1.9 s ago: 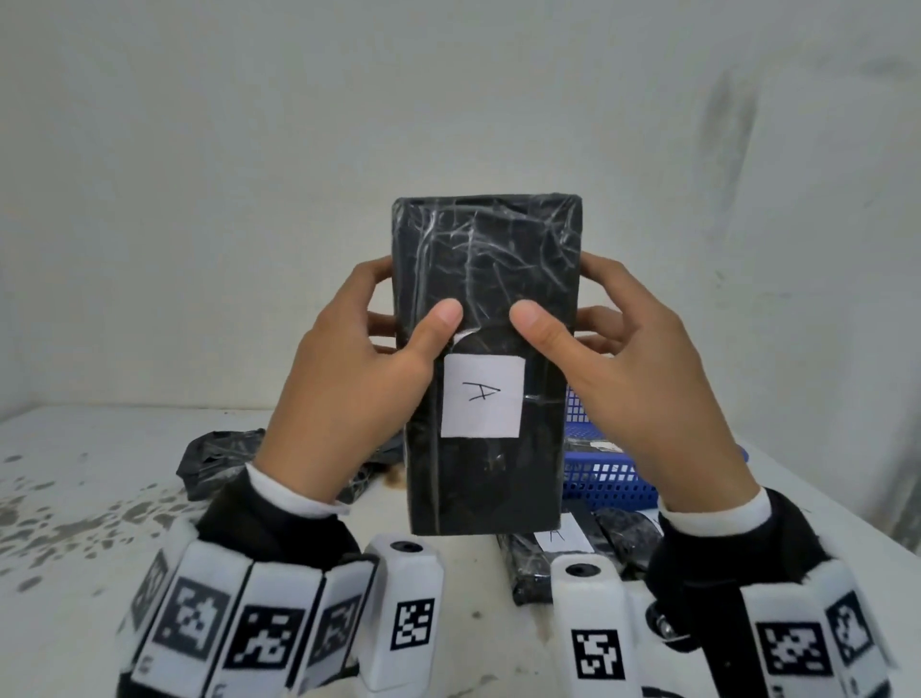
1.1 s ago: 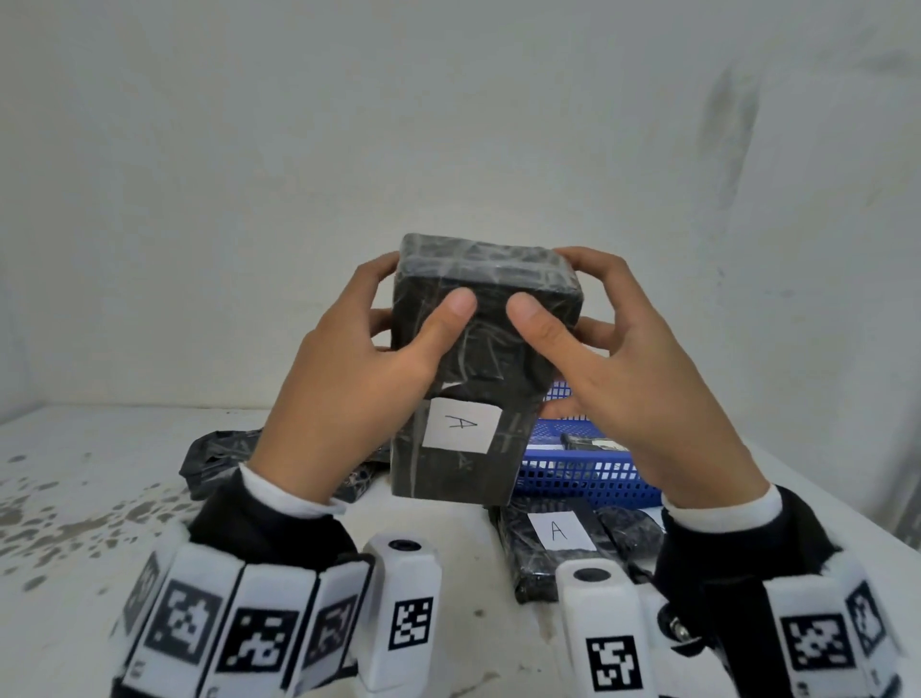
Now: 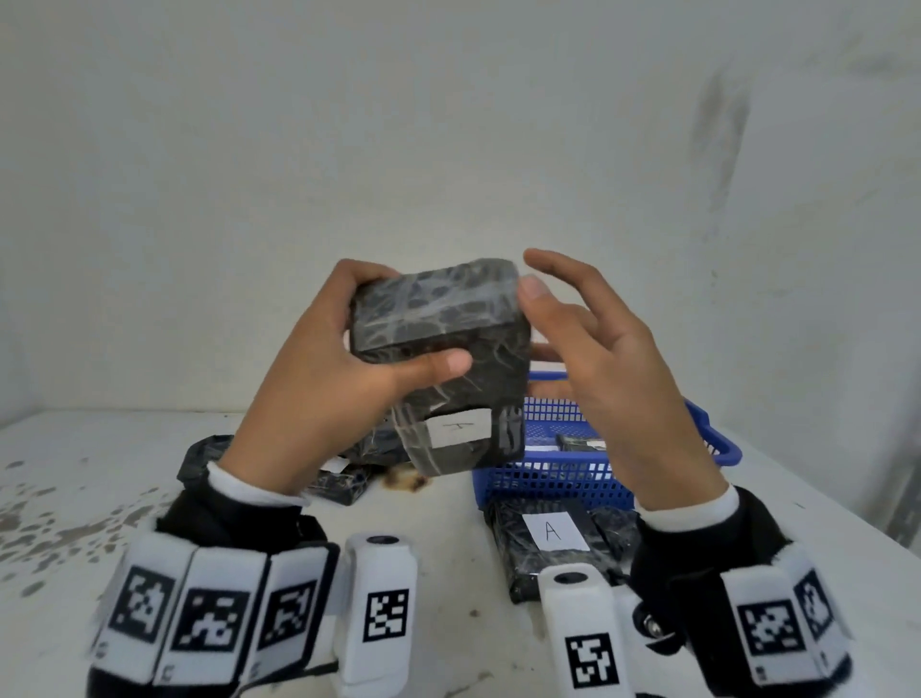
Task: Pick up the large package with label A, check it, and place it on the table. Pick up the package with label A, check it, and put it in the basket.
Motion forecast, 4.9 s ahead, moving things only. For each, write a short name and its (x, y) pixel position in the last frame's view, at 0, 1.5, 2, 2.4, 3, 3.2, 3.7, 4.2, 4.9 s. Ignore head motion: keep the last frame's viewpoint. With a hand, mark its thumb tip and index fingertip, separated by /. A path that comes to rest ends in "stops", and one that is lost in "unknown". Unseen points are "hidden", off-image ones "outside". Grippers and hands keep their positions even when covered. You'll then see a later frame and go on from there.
large black wrapped package with white A label: (446, 367) outside outside (625, 639) stops
small black wrapped package with yellow A label: hidden (320, 425) (320, 425) (320, 425) (313, 424) (313, 429) (323, 397) (415, 324) (448, 339)
left hand: (473, 366)/(416, 284) (571, 614)/(545, 638) (568, 597)/(527, 618) (386, 495)/(402, 526) (262, 489)/(279, 502) (257, 496)/(272, 510) (267, 468)/(280, 488) (335, 315)/(339, 290) (397, 341)/(413, 283)
right hand: (524, 273)/(516, 250) (789, 612)/(817, 652) (760, 575)/(766, 597) (592, 462)/(591, 467) (315, 445)/(326, 381) (327, 441)/(321, 400) (329, 380)/(345, 358) (480, 299)/(471, 271) (524, 347)/(506, 265)

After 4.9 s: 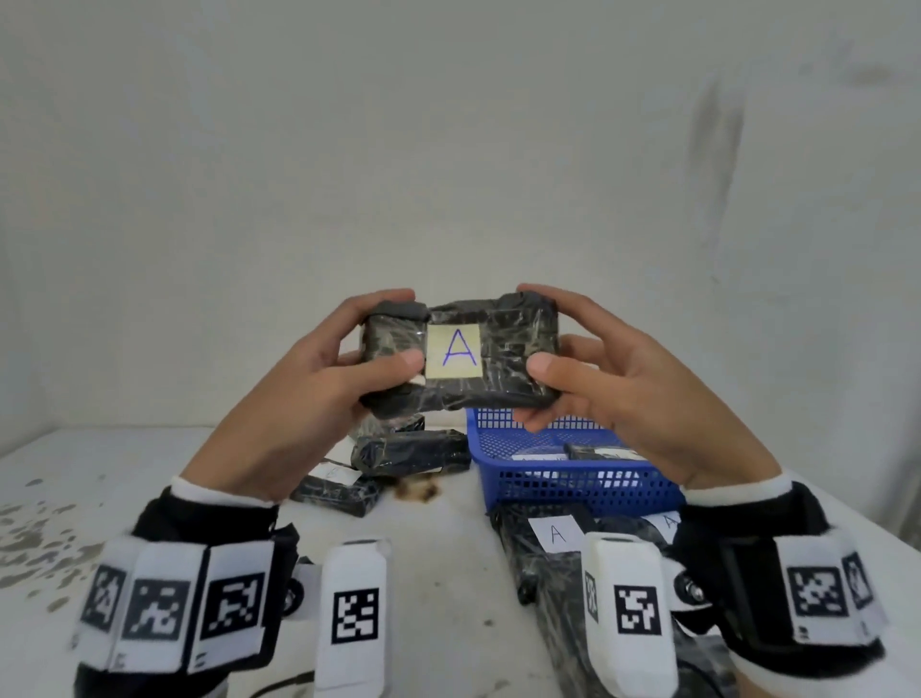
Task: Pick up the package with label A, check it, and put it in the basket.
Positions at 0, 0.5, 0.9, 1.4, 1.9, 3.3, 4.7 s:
small black wrapped package with yellow A label: (460, 355) (467, 351) (468, 356) (465, 364) (462, 337) (440, 352) (454, 359)
left hand: (412, 360)/(425, 302) (449, 379)/(393, 269) (450, 356)/(414, 311) (429, 322)/(424, 325) (421, 317)/(407, 295) (403, 304)/(404, 312) (434, 324)/(426, 331)
right hand: (533, 362)/(514, 283) (507, 368)/(511, 299) (483, 349)/(509, 307) (506, 316)/(506, 328) (502, 312)/(499, 282) (484, 335)/(469, 331) (490, 326)/(471, 336)

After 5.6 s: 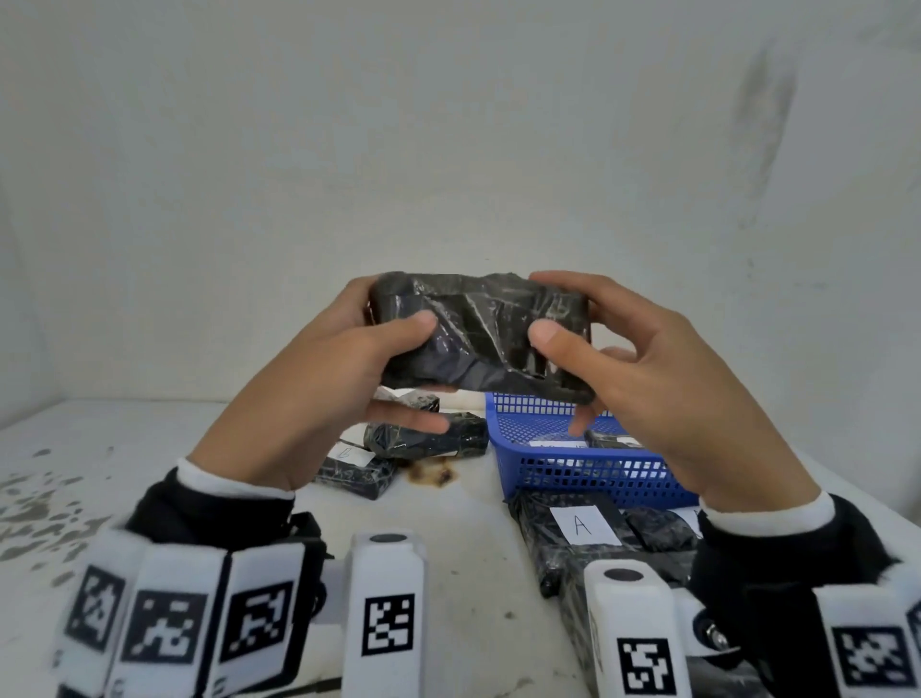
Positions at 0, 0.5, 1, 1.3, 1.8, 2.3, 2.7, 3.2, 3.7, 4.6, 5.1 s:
small black wrapped package with yellow A label: (482, 334) (481, 327) (478, 331) (484, 333) (491, 320) (499, 326) (495, 324) (508, 336) (499, 327) (493, 345) (484, 329)
left hand: (437, 312)/(442, 291) (453, 305)/(434, 280) (460, 312)/(427, 287) (424, 264)/(431, 293) (458, 278)/(436, 279) (471, 302)/(452, 293) (479, 298)/(451, 293) (492, 301)/(463, 295) (465, 320)/(437, 282) (456, 304)/(438, 289) (433, 299)/(437, 297)
right hand: (532, 325)/(522, 274) (536, 315)/(533, 254) (525, 328)/(522, 256) (541, 298)/(521, 262) (558, 298)/(540, 270) (538, 304)/(543, 309) (502, 325)/(528, 306) (537, 296)/(527, 287) (541, 296)/(535, 278) (503, 336)/(556, 254) (527, 299)/(508, 284)

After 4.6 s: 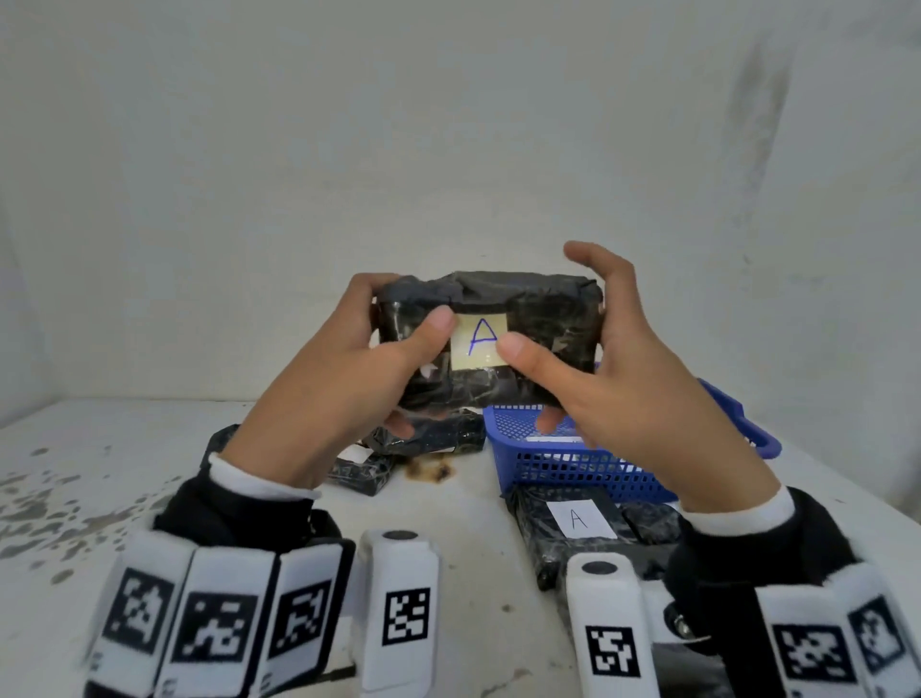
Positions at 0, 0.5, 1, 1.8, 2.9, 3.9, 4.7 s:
small black wrapped package with yellow A label: (488, 340) (479, 324) (492, 339) (481, 336) (489, 336) (501, 356) (485, 337)
left hand: (451, 299)/(434, 285) (428, 295)/(432, 293) (462, 296)/(451, 294) (496, 341)/(466, 272) (473, 304)/(478, 332) (510, 318)/(478, 307) (464, 313)/(481, 310)
right hand: (498, 331)/(550, 250) (521, 294)/(503, 280) (509, 320)/(506, 339) (517, 295)/(501, 265) (523, 316)/(506, 301) (503, 324)/(508, 280) (512, 333)/(495, 290)

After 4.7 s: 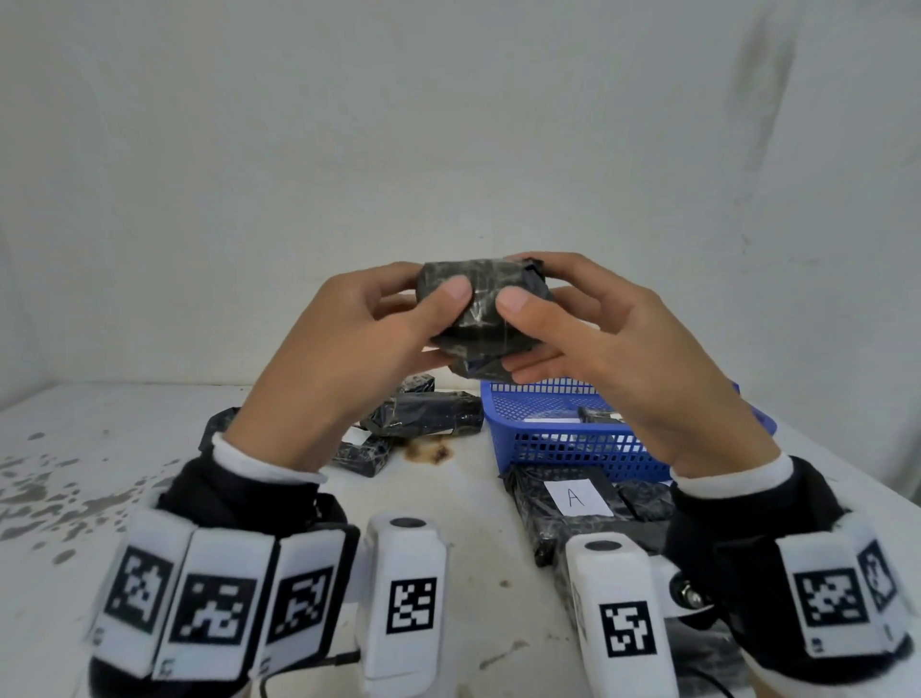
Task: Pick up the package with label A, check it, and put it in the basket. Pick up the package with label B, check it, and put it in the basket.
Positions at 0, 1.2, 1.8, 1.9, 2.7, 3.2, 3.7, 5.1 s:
small black wrapped package with yellow A label: hidden hidden hidden hidden hidden hidden (731, 157) (623, 372)
left hand: (462, 289)/(479, 287) (478, 306)/(468, 270) (498, 295)/(479, 293) (489, 296)/(474, 292) (486, 322)/(475, 283) (486, 294)/(423, 232) (543, 254)/(489, 262) (500, 381)/(476, 355)
right hand: (511, 308)/(493, 267) (497, 318)/(528, 214) (509, 313)/(516, 258) (513, 305)/(510, 253) (524, 274)/(500, 255) (524, 322)/(534, 230) (619, 277)/(629, 235) (651, 396)/(643, 377)

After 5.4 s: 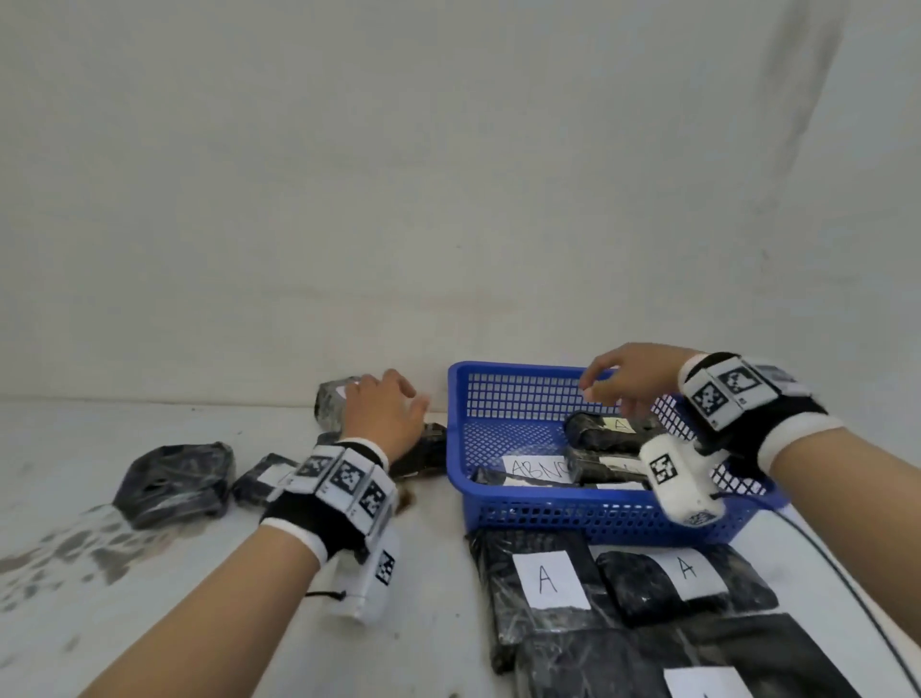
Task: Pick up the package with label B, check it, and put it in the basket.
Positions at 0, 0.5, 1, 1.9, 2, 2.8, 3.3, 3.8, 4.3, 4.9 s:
long black wrapped package with white B label: (414, 450) (385, 456) (232, 496) hidden hidden hidden hidden hidden hidden hidden
left hand: (424, 395)/(407, 391) (365, 472)/(354, 432) (274, 373)/(293, 388) (293, 475)/(271, 391) (297, 468)/(288, 397) (381, 504)/(325, 447) (346, 492)/(314, 442) (274, 444)/(325, 447) (362, 501)/(335, 455) (321, 474)/(323, 446)
right hand: (585, 395)/(583, 390) (507, 460)/(504, 463) (498, 376)/(512, 287) (507, 469)/(518, 389) (514, 475)/(522, 393) (438, 498)/(527, 420) (481, 476)/(517, 424) (506, 456)/(492, 471) (436, 496)/(487, 466) (468, 473)/(497, 409)

